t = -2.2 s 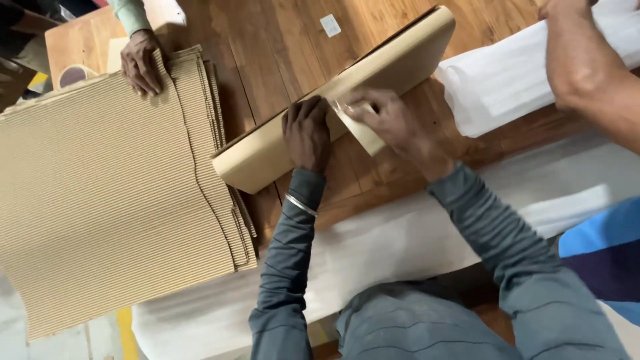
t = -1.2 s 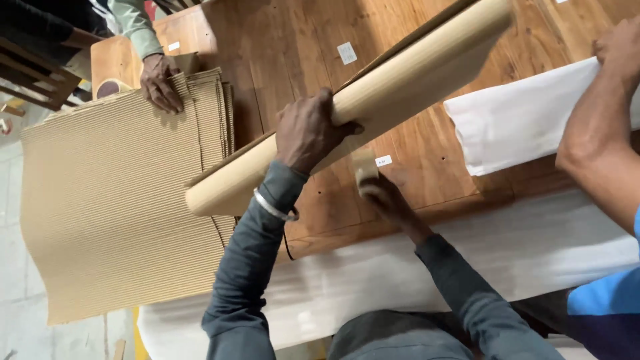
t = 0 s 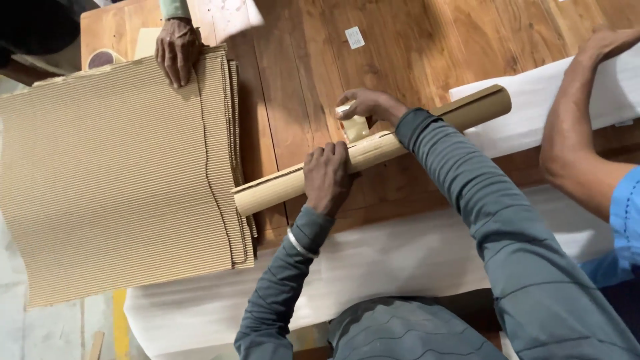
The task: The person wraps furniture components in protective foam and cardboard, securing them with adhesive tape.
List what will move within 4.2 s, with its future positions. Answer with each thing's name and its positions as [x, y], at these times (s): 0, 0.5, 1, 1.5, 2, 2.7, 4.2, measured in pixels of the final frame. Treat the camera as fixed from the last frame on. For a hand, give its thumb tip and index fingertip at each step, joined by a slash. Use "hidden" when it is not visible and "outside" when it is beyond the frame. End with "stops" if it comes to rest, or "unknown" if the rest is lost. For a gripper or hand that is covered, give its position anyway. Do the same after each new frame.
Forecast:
long cardboard-wrapped component: [372, 151] [367, 145] [368, 151] [361, 147] [353, 136] stops
roll of clear packing tape: [353, 122] [351, 108] [388, 196] [382, 190] [374, 189] [383, 194] [376, 198]
left hand: [364, 167]/[344, 142] [353, 166]/[338, 149] [360, 167]/[340, 149] [377, 165]/[384, 149] [387, 153]/[380, 152] [392, 149]/[381, 157] [370, 150]/[346, 132]
right hand: [336, 112]/[339, 104] [334, 82]/[334, 81] [381, 171]/[379, 171] [380, 163]/[378, 164] [374, 162]/[376, 170] [384, 171]/[386, 172] [364, 210]/[364, 204]

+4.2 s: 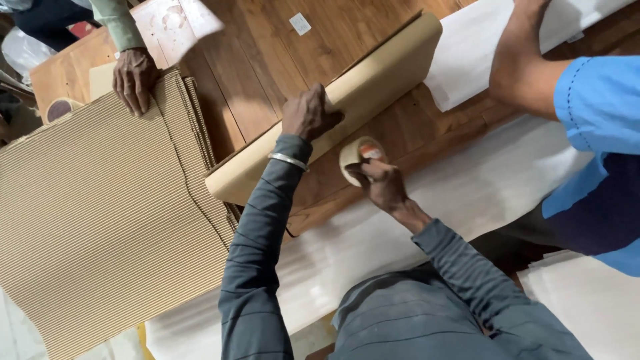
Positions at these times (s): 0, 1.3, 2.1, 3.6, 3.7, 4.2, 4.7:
long cardboard-wrapped component: [328, 108] [330, 154] [334, 163] [348, 162] [351, 165] [356, 161] [359, 157]
roll of clear packing tape: [362, 161] [405, 180] [333, 239] [275, 284] [276, 283] [273, 280] [277, 269]
left hand: [345, 113]/[318, 102] [348, 183]/[353, 161] [340, 233]/[322, 204] [270, 218]/[258, 218] [269, 218]/[261, 220] [270, 217]/[272, 220] [273, 208]/[274, 208]
right hand: [353, 173]/[351, 167] [404, 201]/[398, 193] [342, 242]/[332, 235] [439, 131]/[438, 122] [442, 134]/[443, 127] [442, 138]/[445, 117] [442, 136]/[442, 111]

